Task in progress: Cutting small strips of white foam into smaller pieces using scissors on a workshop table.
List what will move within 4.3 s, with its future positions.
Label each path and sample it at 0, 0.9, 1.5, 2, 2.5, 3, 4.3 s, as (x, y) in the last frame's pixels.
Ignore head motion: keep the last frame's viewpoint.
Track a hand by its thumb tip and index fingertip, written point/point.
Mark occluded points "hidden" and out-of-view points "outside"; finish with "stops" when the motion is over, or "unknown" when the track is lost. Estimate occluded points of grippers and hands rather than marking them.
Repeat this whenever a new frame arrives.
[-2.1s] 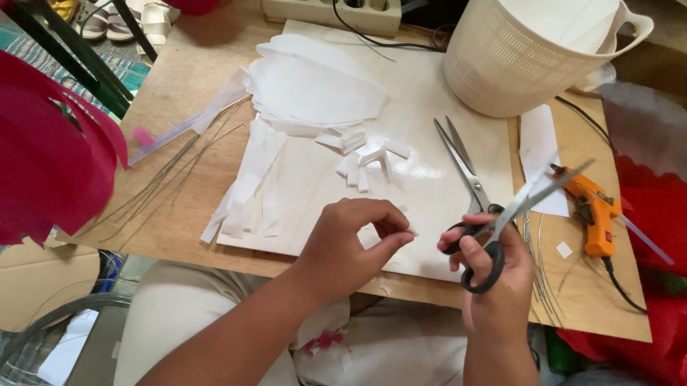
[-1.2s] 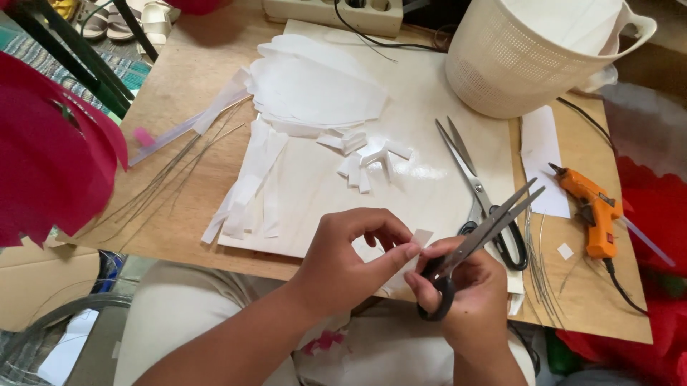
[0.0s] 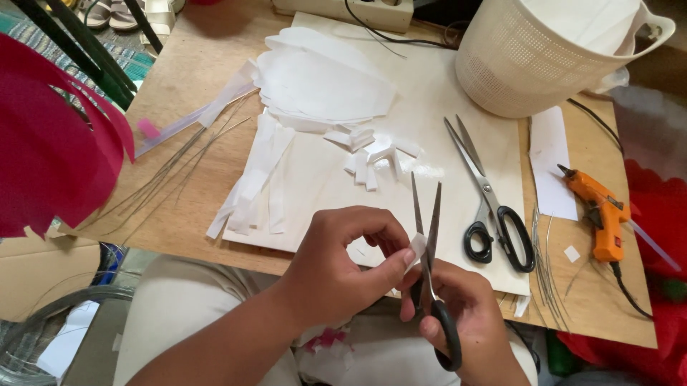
black-handled scissors: (427, 266) (416, 276) (433, 276) (441, 266) (446, 264) (461, 249) (520, 241)
white foam strip: (408, 258) (368, 241) (284, 215) (264, 159) (268, 160) hidden hidden
white foam strip: (382, 155) (382, 155) (382, 155) (382, 155) (382, 155) (382, 155) (451, 250)
left hand: (408, 254)/(403, 264) (387, 240)/(380, 247) (294, 212)/(306, 213) (258, 150)/(265, 124) (258, 142)/(253, 97) (367, 185)/(374, 161) (424, 247)/(418, 251)
right hand: (425, 321)/(404, 294) (413, 344)/(398, 318) (432, 344)/(410, 317) (441, 331)/(415, 308) (445, 328)/(420, 299) (451, 296)/(429, 272) (461, 260)/(477, 239)

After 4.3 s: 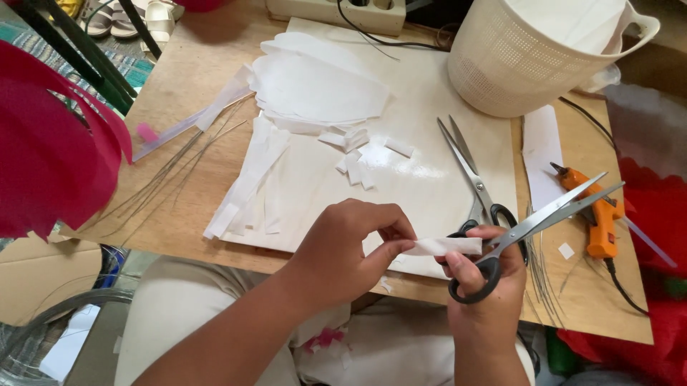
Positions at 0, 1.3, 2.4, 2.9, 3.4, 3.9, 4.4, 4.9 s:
black-handled scissors: (511, 237) (424, 244) (435, 258) (428, 269) (418, 279) (433, 280) (441, 274) (439, 277)
white foam strip: (442, 247) (397, 239) (409, 250) (375, 239) (358, 233) (277, 197) (247, 184) (260, 168)
left hand: (415, 243)/(409, 248) (406, 227)/(397, 236) (407, 251)/(395, 266) (383, 236)/(367, 252) (363, 228)/(351, 239) (266, 192)/(271, 179) (251, 176)/(254, 171) (261, 152)/(263, 153)
right hand: (453, 256)/(470, 236) (391, 283)/(402, 260) (435, 310)/(404, 285) (428, 332)/(404, 305) (422, 348)/(400, 325) (434, 342)/(408, 316) (443, 338)/(415, 309) (443, 335)/(414, 311)

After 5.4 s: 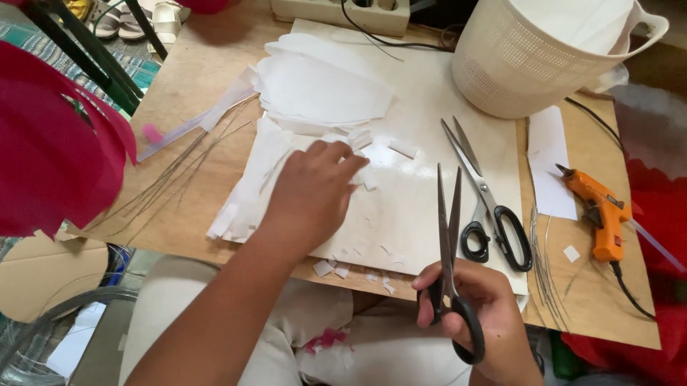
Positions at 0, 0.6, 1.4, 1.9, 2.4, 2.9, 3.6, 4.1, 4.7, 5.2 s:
black-handled scissors: (448, 265) (458, 247) (493, 235) (491, 235) (475, 235) (477, 255) (425, 269) (418, 271) (417, 271) (411, 277)
white foam strip: (352, 169) (351, 171) (418, 256) (413, 255) (412, 259) (404, 302) (395, 258) (391, 273) (376, 254) (357, 238)
left hand: (350, 186)/(364, 164) (343, 174)/(352, 169) (426, 260)/(408, 251) (398, 223)/(386, 224) (397, 226)/(388, 210) (415, 271)/(414, 238) (401, 239)/(392, 250) (403, 255)/(396, 262) (394, 247)/(387, 257) (379, 240)/(369, 247)
right hand: (448, 315)/(418, 290) (450, 286)/(426, 263) (435, 264)/(451, 242) (436, 266)/(452, 248) (416, 264)/(432, 250) (416, 290)/(432, 273) (412, 312)/(405, 292) (405, 316)/(402, 309) (405, 325)/(398, 305) (398, 340)/(398, 318)

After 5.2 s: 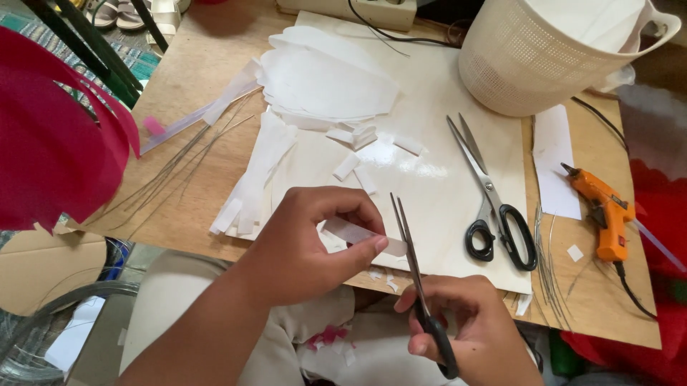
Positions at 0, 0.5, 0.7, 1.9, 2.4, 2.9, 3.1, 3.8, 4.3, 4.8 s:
black-handled scissors: (415, 277) (439, 276) (445, 272) (442, 275) (446, 266) (454, 259) (472, 244) (510, 249) (521, 246) (484, 236)
white foam strip: (363, 237) (292, 247) (259, 208) (261, 179) (275, 166) hidden hidden hidden hidden hidden
white foam strip: (365, 180) (365, 180) (365, 180) (365, 180) (365, 180) (368, 187) (387, 199) (436, 261) (432, 262) (417, 250)
left hand: (385, 239)/(374, 246) (308, 244)/(306, 245) (285, 203)/(279, 205) (266, 157)/(265, 161) (278, 132)/(276, 101) (328, 205)/(346, 209) (373, 193)/(382, 194) (432, 256)/(419, 240) (425, 259)/(432, 245) (422, 234)/(417, 240)
right hand: (402, 340)/(401, 317) (437, 336)/(420, 308) (441, 332)/(421, 304) (443, 335)/(421, 307) (442, 322)/(421, 296) (444, 309)/(423, 284) (452, 279)/(437, 258) (445, 265)/(464, 253) (456, 260)/(474, 245) (423, 265)/(438, 247)

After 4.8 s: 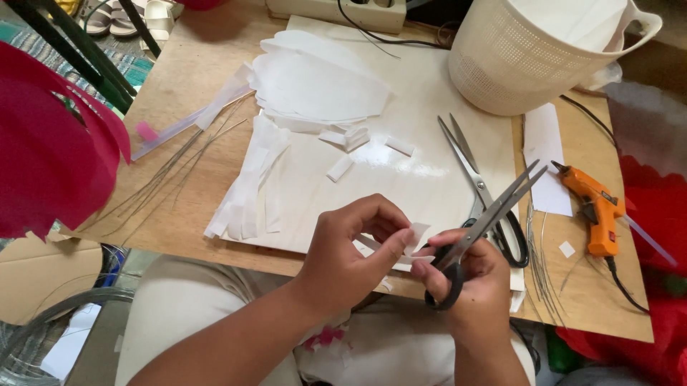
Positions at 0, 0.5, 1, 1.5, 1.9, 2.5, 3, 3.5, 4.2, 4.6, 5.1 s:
black-handled scissors: (474, 233) (479, 235) (463, 241) (440, 243) (438, 262) (430, 265) (431, 265) (428, 269) (413, 282) (421, 280) (428, 272)
white foam strip: (406, 247) (411, 244) (406, 237) (344, 203) (393, 248) (408, 257) (406, 257) (386, 249) (351, 228) (290, 195) (250, 204)
left hand: (411, 232)/(407, 237) (410, 233)/(394, 219) (403, 229)/(363, 224) (331, 174)/(317, 162) (399, 240)/(406, 227) (405, 253)/(418, 244) (408, 255)/(417, 251) (386, 243)/(400, 232) (353, 224)/(355, 212) (270, 194)/(290, 197) (248, 201)/(237, 167)
right hand: (415, 262)/(430, 244) (430, 274)/(437, 240) (403, 280)/(423, 259) (395, 280)/(407, 259) (429, 296)/(403, 257) (423, 305)/(399, 269) (424, 306)/(403, 276) (421, 317)/(400, 289) (403, 338)/(392, 314) (411, 335)/(401, 310) (428, 332)/(409, 303)

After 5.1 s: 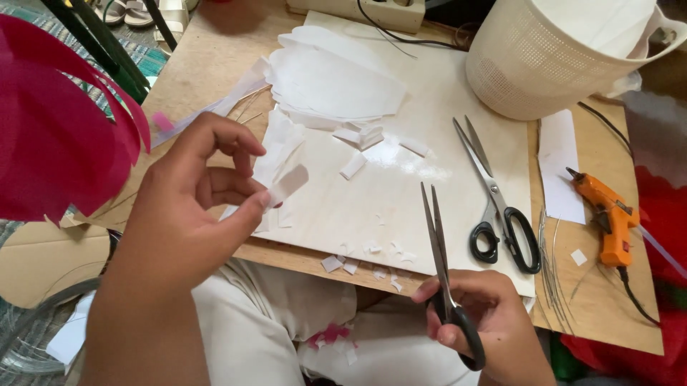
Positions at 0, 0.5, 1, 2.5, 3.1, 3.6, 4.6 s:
black-handled scissors: (441, 273) (444, 272) (451, 265) (469, 239) (436, 255) (432, 270) (426, 269)
white foam strip: (268, 197) (279, 150) hidden hidden hidden hidden hidden
white foam strip: (353, 165) (353, 165) (359, 164) (425, 263) (397, 267) (391, 259) (392, 268)
left hand: (266, 194)/(257, 160) (273, 147)/(279, 114) (353, 183)/(353, 163) (420, 240)/(421, 237) (386, 225)/(382, 224) (412, 236)/(408, 235) (415, 244)/(408, 251)
right hand: (441, 333)/(420, 303) (442, 328)/(421, 302) (443, 315)/(422, 290) (429, 272)/(438, 255) (404, 298)/(410, 278) (418, 309)/(403, 273) (412, 312)/(402, 289)

